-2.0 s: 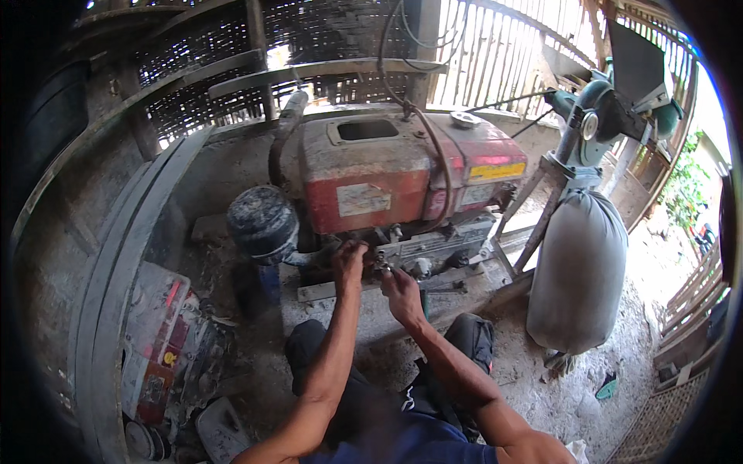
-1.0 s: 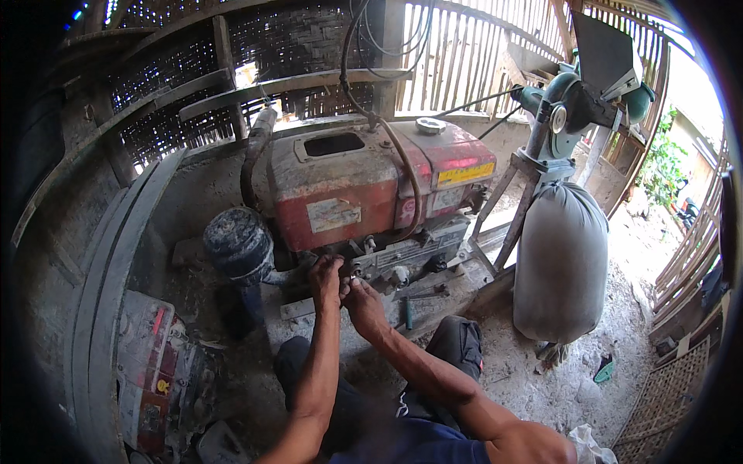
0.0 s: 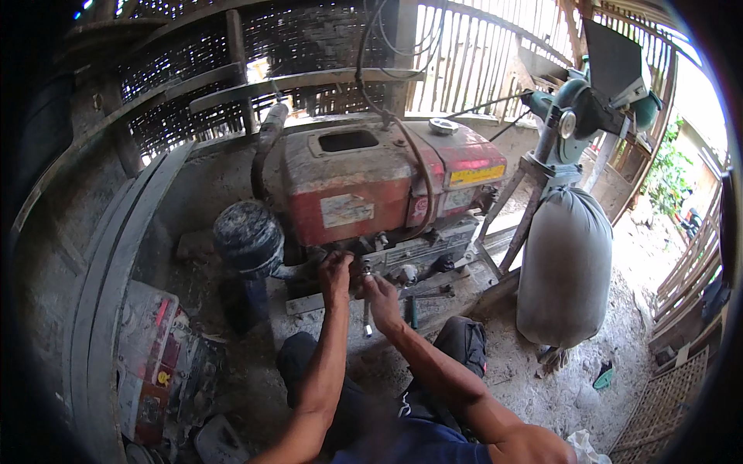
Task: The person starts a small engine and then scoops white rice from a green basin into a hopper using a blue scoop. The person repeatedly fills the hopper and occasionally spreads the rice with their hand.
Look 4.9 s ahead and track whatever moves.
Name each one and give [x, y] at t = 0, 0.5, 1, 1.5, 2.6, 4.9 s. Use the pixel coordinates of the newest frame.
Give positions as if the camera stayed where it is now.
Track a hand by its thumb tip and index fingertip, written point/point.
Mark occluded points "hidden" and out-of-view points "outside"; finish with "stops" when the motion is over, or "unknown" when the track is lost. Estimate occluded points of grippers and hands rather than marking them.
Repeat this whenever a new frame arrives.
silver metal wrench: [367, 302] [404, 292] [361, 299] [409, 280] [405, 281] [366, 295]
left hand: [348, 254]/[350, 255] [349, 253]/[352, 255] [348, 254]/[351, 256] [348, 255]/[350, 257] [348, 256]/[351, 256] [361, 272]/[354, 271]
right hand: [367, 276]/[359, 286] [376, 281]/[379, 283] [366, 273]/[357, 282] [379, 276]/[381, 279] [378, 278]/[376, 276] [369, 298]/[373, 305]

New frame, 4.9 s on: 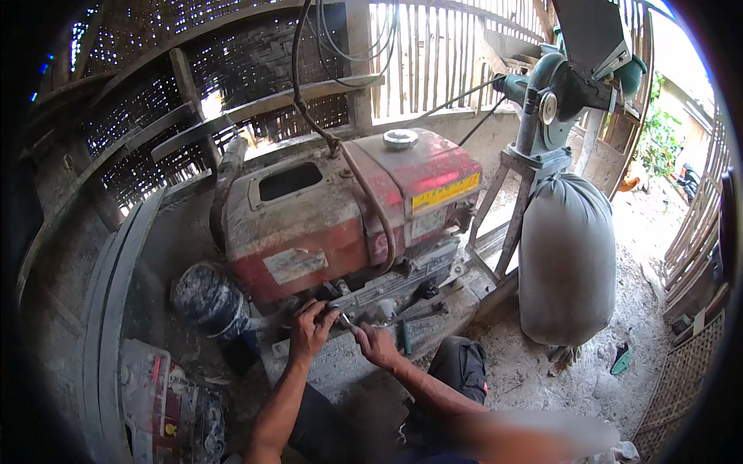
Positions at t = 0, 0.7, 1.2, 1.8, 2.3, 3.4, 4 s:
silver metal wrench: [351, 327] [347, 325] [357, 347] hidden hidden hidden hidden
blue plastic scoop: hidden hidden hidden [622, 51] [622, 51] [622, 51] [589, 58]
left hand: [337, 309]/[330, 307] [338, 309]/[331, 308] [298, 358]/[294, 345] outside unknown
right hand: [353, 330]/[360, 335] [350, 328]/[351, 341] [364, 350]/[368, 343] [550, 446]/[549, 432] [653, 400]/[645, 413] [620, 65]/[613, 56] [579, 57]/[574, 57]

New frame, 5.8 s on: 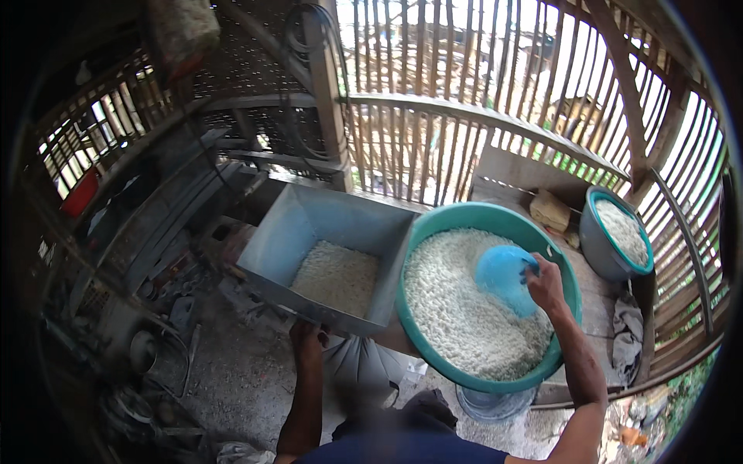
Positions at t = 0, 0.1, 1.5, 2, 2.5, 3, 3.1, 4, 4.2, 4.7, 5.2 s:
blue plastic scoop: [506, 277] [507, 278] [492, 235] [338, 194] [498, 214] [473, 264] [485, 260] [390, 179] [363, 190] [371, 206] [362, 215]
left hand: [313, 317]/[318, 320] [311, 318]/[316, 322] [439, 249]/[417, 212] [294, 228]/[287, 214] [432, 306]/[432, 306] [462, 301]/[457, 284] [462, 300]/[456, 283] [351, 312]/[342, 299] [357, 307]/[348, 294] [358, 309]/[344, 294] [354, 313]/[349, 301]
right hand: [526, 270]/[523, 264] [526, 269]/[524, 262] [502, 232]/[498, 232] [376, 188]/[358, 165] [520, 200]/[511, 186] [478, 263]/[475, 267] [493, 259]/[490, 262] [413, 168]/[405, 154] [393, 169]/[384, 150] [405, 190]/[398, 173] [398, 201]/[389, 183]

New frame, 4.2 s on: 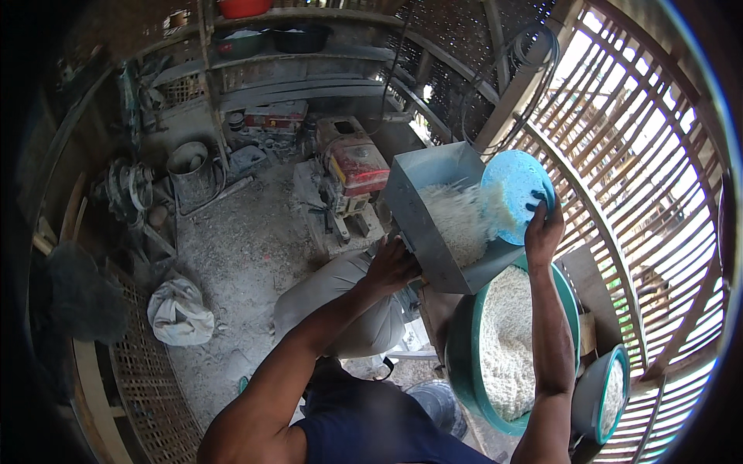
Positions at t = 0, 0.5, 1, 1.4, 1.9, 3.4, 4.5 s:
blue plastic scoop: [515, 196] [511, 212] [499, 213] [504, 211] [569, 310] [552, 294] [492, 207]
left hand: [417, 272]/[421, 257] [416, 274]/[417, 255] [410, 275]/[415, 263] [404, 265]/[409, 255] [437, 337]/[443, 332] [407, 272]/[402, 276] [408, 239]/[401, 247]
right hand: [542, 202]/[545, 185] [537, 223]/[541, 208] [526, 225]/[529, 208] [530, 224]/[535, 206] [590, 322]/[592, 308] [563, 300]/[555, 293] [520, 217]/[524, 199]

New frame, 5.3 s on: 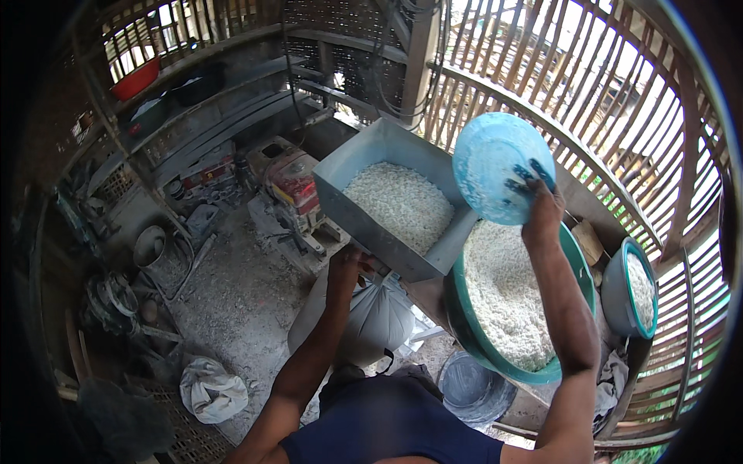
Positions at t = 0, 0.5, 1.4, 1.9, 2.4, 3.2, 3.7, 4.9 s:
blue plastic scoop: [502, 167] [578, 266] [526, 301] [539, 281] [492, 168] [537, 157] [558, 237] [512, 281]
left hand: [359, 249]/[362, 251] [346, 256]/[350, 260] [492, 328]/[474, 331] [453, 317]/[449, 309] [386, 322]/[383, 322] [502, 319]/[493, 312] [537, 299]/[532, 285] [488, 285]/[497, 257]
right hand: [532, 179]/[529, 160] [604, 269]/[604, 254] [543, 298]/[535, 294] [554, 277]/[546, 273] [516, 163]/[504, 159] [568, 154]/[560, 138] [559, 234]/[552, 217] [521, 282]/[517, 284]

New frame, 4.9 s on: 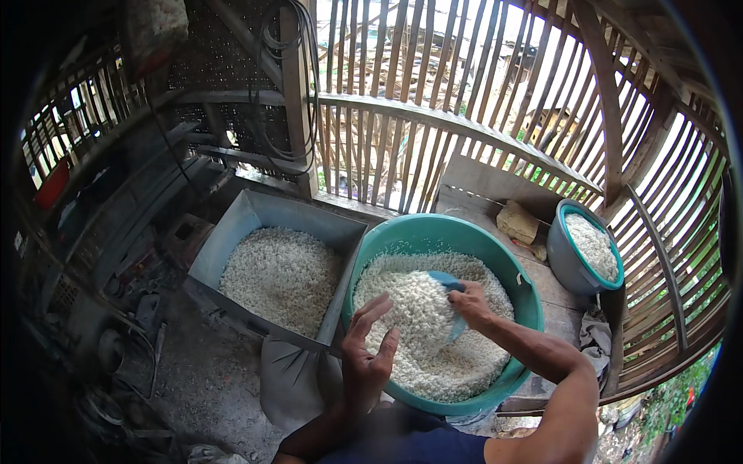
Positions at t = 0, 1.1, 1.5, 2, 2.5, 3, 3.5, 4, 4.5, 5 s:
blue plastic scoop: [441, 299] [300, 193] [328, 200] [482, 260] [463, 306] [451, 306] [461, 267] [323, 173] [356, 181] [480, 260]
left hand: [392, 334]/[392, 304] [248, 232]/[231, 215] [252, 243]/[246, 225] [271, 244]/[266, 225] [270, 246]/[263, 228] [263, 238]/[258, 223] [266, 242]/[260, 226] [251, 238]/[245, 225] [259, 240]/[258, 234] [271, 234]/[266, 227]
right hand: [451, 297]/[448, 300] [337, 186]/[323, 162] [369, 192]/[358, 169] [497, 267]/[490, 253] [482, 289]/[475, 286] [466, 302]/[461, 300] [476, 272]/[471, 267] [356, 159]/[346, 137] [392, 163]/[379, 142] [497, 249]/[498, 237]

